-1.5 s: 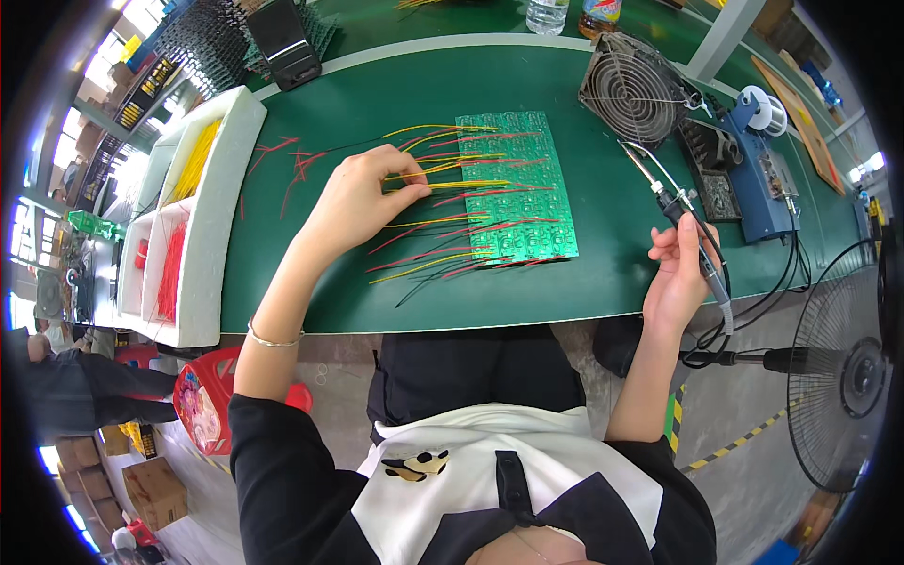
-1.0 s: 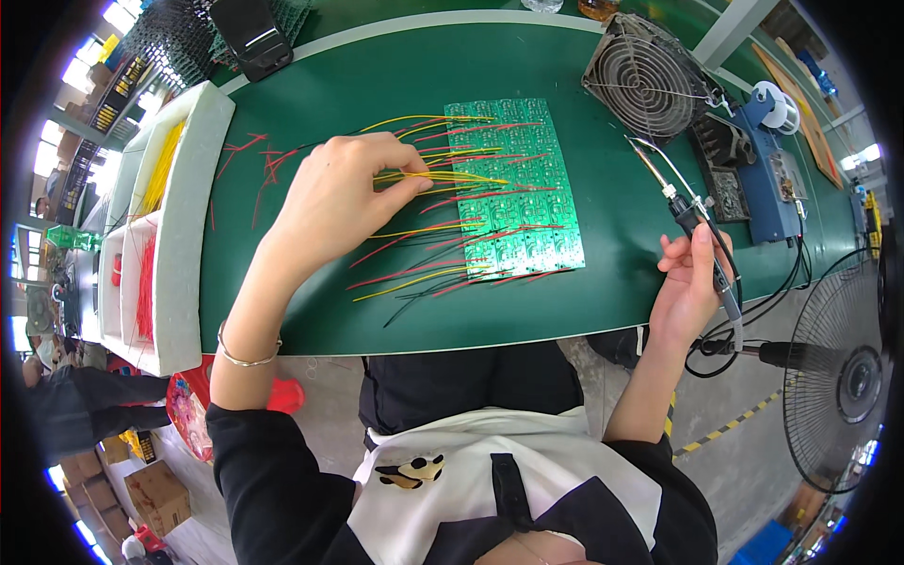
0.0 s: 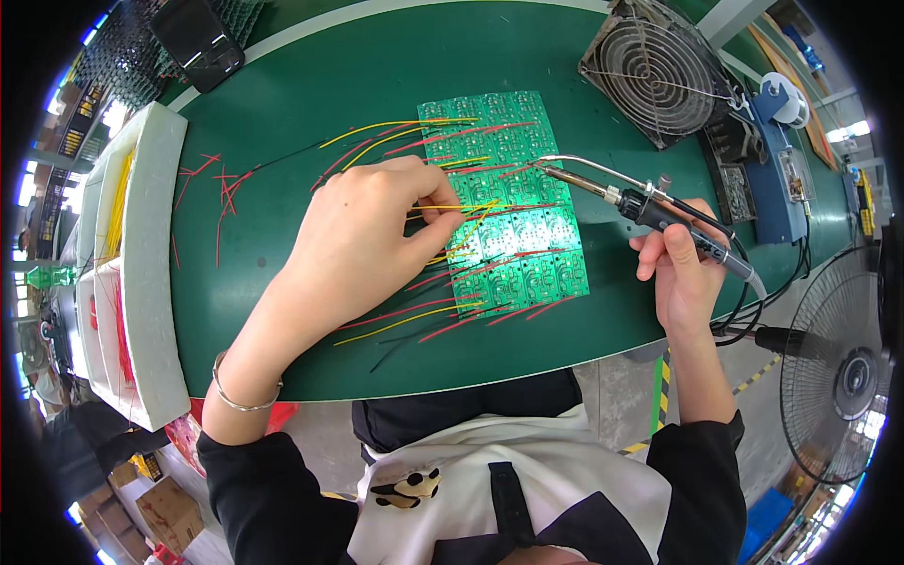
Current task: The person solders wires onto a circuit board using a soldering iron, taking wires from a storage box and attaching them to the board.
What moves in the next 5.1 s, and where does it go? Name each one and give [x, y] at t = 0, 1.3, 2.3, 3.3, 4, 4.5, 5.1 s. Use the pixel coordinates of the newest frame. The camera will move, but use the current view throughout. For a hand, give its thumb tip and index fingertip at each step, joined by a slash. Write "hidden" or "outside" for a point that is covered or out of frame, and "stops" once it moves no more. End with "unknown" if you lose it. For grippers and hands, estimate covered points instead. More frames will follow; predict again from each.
soldering iron: [658, 218] hidden [720, 223] [657, 254] [638, 265] [634, 265] [698, 244]
green circuit board: [504, 201] [504, 201] [516, 184] stops
small bunch of yellow wires: [455, 210] [457, 193] [492, 243] [454, 192] [459, 212] stops
left hand: [446, 220]/[432, 214] [445, 197]/[434, 194] [479, 271]/[478, 269] [454, 207]/[450, 196] [468, 219]/[460, 209] stops

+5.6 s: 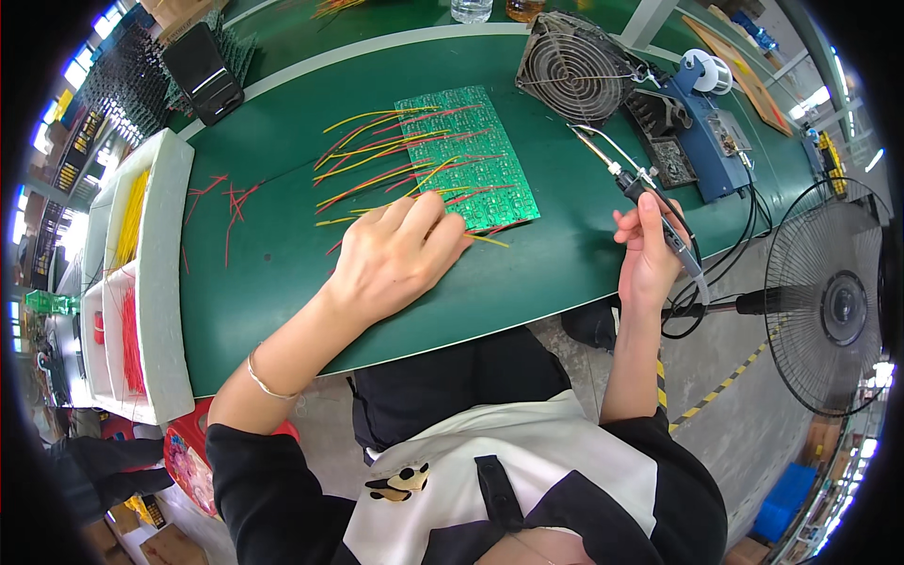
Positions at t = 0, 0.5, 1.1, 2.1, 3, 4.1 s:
soldering iron: [643, 199] [635, 202] [590, 247] [586, 246] [624, 236] [611, 206]
green circuit board: [466, 160] [466, 160] [466, 160] [466, 160] [469, 155] [439, 204]
small bunch of yellow wires: [468, 236] [434, 187] [441, 227] [441, 225] [451, 225] hidden
left hand: [459, 244]/[442, 232] [400, 211]/[404, 202] [437, 234]/[433, 229] [440, 227]/[434, 228] [448, 230]/[446, 213] [424, 307]/[418, 268]
right hand: [648, 197]/[644, 199] [636, 202]/[634, 195] [600, 242]/[603, 249] [595, 242]/[599, 248] [635, 229]/[630, 236] [613, 208]/[613, 207]

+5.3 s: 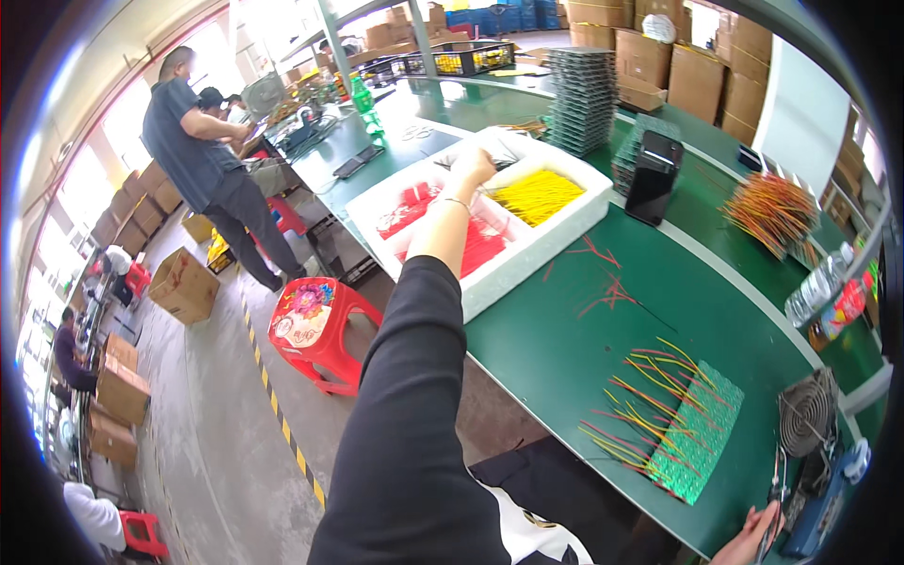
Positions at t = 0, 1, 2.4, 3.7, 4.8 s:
small bunch of black wires: [493, 160] [485, 140] [480, 139] [483, 144] [479, 121]
left hand: [489, 169]/[490, 166] [486, 144]/[484, 143] [479, 130]/[481, 130] [480, 135]/[481, 135] [473, 97]/[471, 92]

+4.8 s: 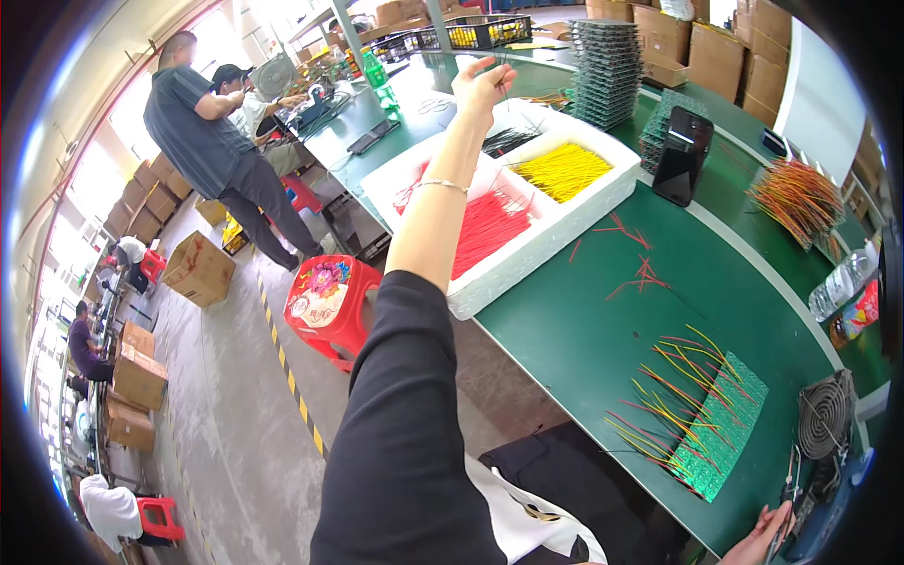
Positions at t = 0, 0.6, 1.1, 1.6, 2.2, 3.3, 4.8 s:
soldering iron: [785, 508] [783, 513] [784, 516] [785, 516] [799, 501] [765, 457] [782, 508]
small bunch of black wires: [504, 93] [609, 251] [631, 301] [731, 318] [737, 334] [723, 360] [741, 304]
left hand: [498, 69]/[495, 63] [616, 280]/[617, 282] [625, 313]/[617, 319] [732, 330]/[726, 325] [735, 350]/[734, 350] [721, 365]/[723, 361] [747, 306]/[740, 305]
right hand: [791, 503]/[783, 509] [786, 509]/[782, 512] [785, 512]/[784, 515] [786, 511]/[783, 514] [801, 493]/[798, 497] [764, 457]/[764, 460] [784, 506]/[781, 508]

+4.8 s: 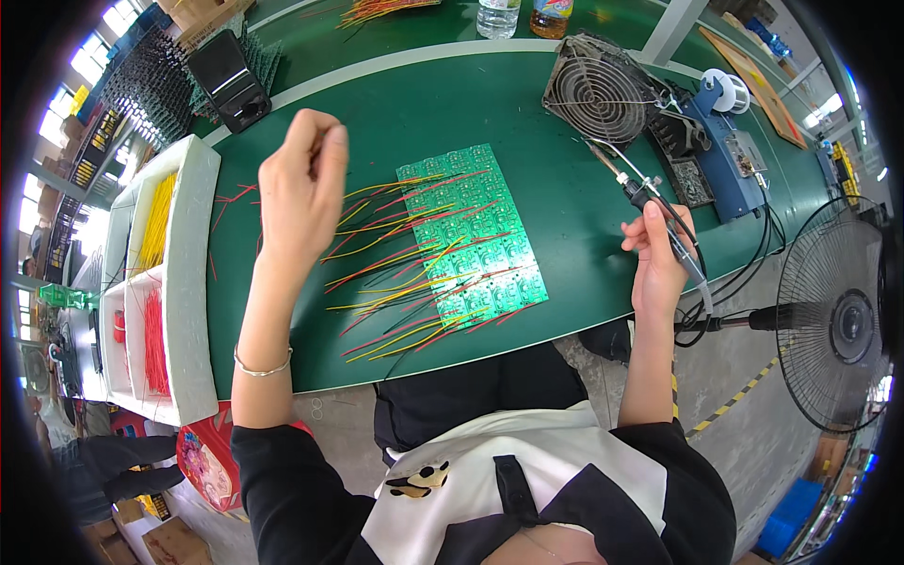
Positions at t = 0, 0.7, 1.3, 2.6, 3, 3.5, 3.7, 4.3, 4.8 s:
soldering iron: [653, 209] [653, 205] [606, 217] [566, 241] [571, 241] [647, 219] [668, 215] [658, 214] [640, 224]
small bunch of black wires: [332, 138] [378, 147] [406, 196] [427, 213] [427, 215] [427, 215] [423, 214] [415, 219] [436, 244]
left hand: [340, 131]/[336, 138] [374, 165]/[368, 168] [415, 206]/[410, 207] [428, 218]/[418, 223] [428, 217]/[418, 223] [434, 216]/[420, 219] [426, 216]/[406, 212] [427, 219]/[413, 220] [439, 248]/[435, 246]
right hand: [653, 206]/[652, 209] [652, 204]/[651, 206] [607, 219]/[610, 219] [567, 239]/[577, 245] [573, 237]/[582, 245] [650, 216]/[650, 220] [669, 210]/[666, 216] [660, 213]/[658, 217] [643, 224]/[641, 226]

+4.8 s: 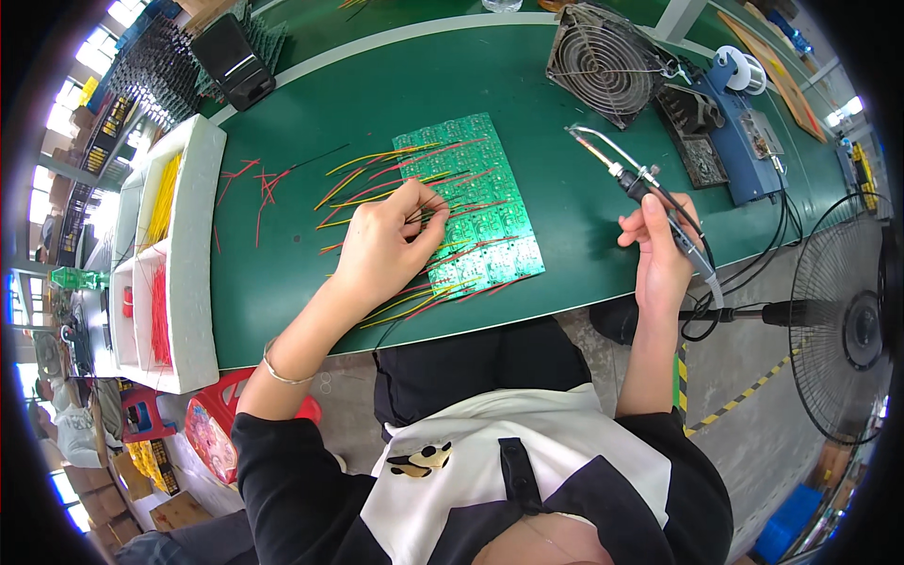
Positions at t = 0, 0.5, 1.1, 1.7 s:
soldering iron: [647, 199] [588, 237] [585, 244] [641, 220]
small bunch of black wires: [434, 213] [441, 217] [444, 222] [458, 217]
left hand: [437, 217]/[432, 215] [444, 220]/[441, 215] [444, 223]/[441, 219] [461, 224]/[452, 214]
right hand: [650, 198]/[648, 201] [591, 235]/[603, 239] [588, 242]/[598, 245] [647, 218]/[643, 226]

